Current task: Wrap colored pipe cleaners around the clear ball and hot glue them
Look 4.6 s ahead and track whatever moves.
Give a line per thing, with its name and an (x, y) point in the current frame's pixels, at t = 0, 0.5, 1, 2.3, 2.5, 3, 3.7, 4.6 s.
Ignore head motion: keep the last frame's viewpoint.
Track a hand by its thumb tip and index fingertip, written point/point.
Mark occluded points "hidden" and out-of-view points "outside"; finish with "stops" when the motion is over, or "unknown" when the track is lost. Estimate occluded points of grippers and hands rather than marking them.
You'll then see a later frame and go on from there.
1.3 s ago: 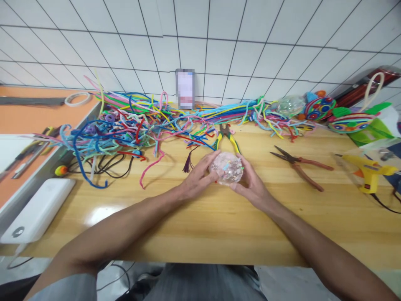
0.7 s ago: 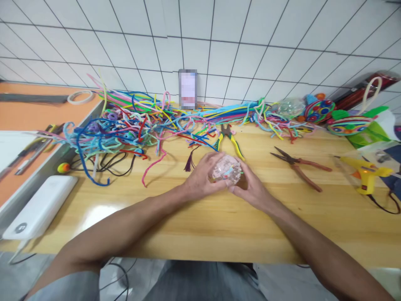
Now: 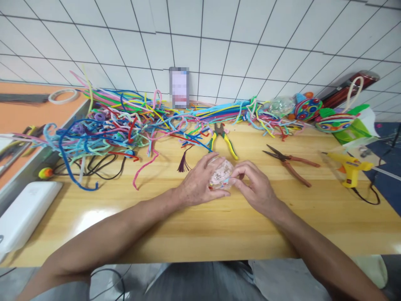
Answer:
clear plastic ball: (221, 175) (221, 178) (216, 169) (215, 172) (216, 173) (218, 170) (214, 168) (211, 162)
red-handled needle-nose pliers: (287, 161) (287, 161) (290, 161) (255, 175) (253, 181) (249, 176) (249, 173) (251, 176)
left hand: (229, 196)/(226, 159) (225, 193)/(229, 164) (221, 184)/(220, 154) (222, 187)/(215, 155) (223, 189)/(216, 157) (224, 183)/(217, 154) (222, 179)/(212, 152) (223, 181)/(207, 147)
right hand: (230, 177)/(231, 179) (234, 181)/(235, 182) (293, 168)/(293, 165) (259, 177)/(259, 177) (256, 180)/(254, 182) (249, 179)/(246, 176) (250, 175)/(249, 167) (254, 181)/(251, 171)

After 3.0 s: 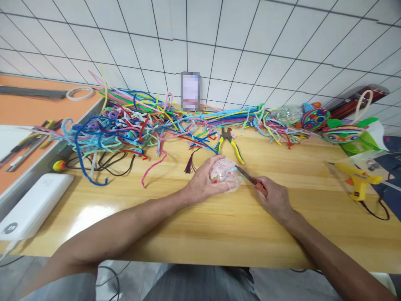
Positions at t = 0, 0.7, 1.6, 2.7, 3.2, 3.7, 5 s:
clear plastic ball: (226, 174) (222, 171) (219, 165) (220, 167) (220, 168) (221, 170) (226, 170)
red-handled needle-nose pliers: (256, 182) (256, 179) (258, 182) (252, 194) (286, 163) (296, 162) (298, 162)
left hand: (232, 186)/(225, 157) (229, 183)/(221, 155) (230, 185)/(217, 150) (230, 178)/(217, 151) (227, 180)/(217, 152) (229, 183)/(220, 154) (232, 189)/(224, 154)
right hand: (255, 184)/(252, 182) (257, 181)/(255, 173) (261, 187)/(258, 177) (244, 195)/(243, 197) (295, 170)/(295, 168) (296, 167)/(302, 162) (235, 173)/(238, 157)

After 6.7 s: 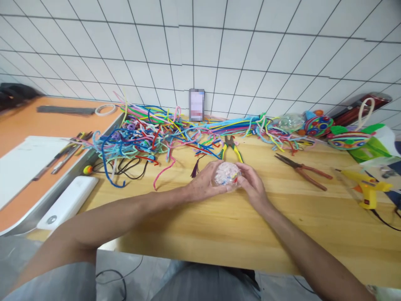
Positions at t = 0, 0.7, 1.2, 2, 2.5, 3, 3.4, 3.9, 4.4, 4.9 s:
yellow hot glue gun: (368, 185) (368, 185) (368, 185) (367, 184) (381, 168) (275, 166) (268, 179) (266, 181) stops
right hand: (237, 176)/(235, 164) (238, 174)/(236, 164) (237, 176)/(234, 165) (354, 185)/(373, 199) (347, 167)/(352, 173) (257, 170)/(265, 170) (255, 178)/(261, 177) (258, 181)/(259, 179) (257, 181)/(258, 178) (255, 180)/(257, 178)

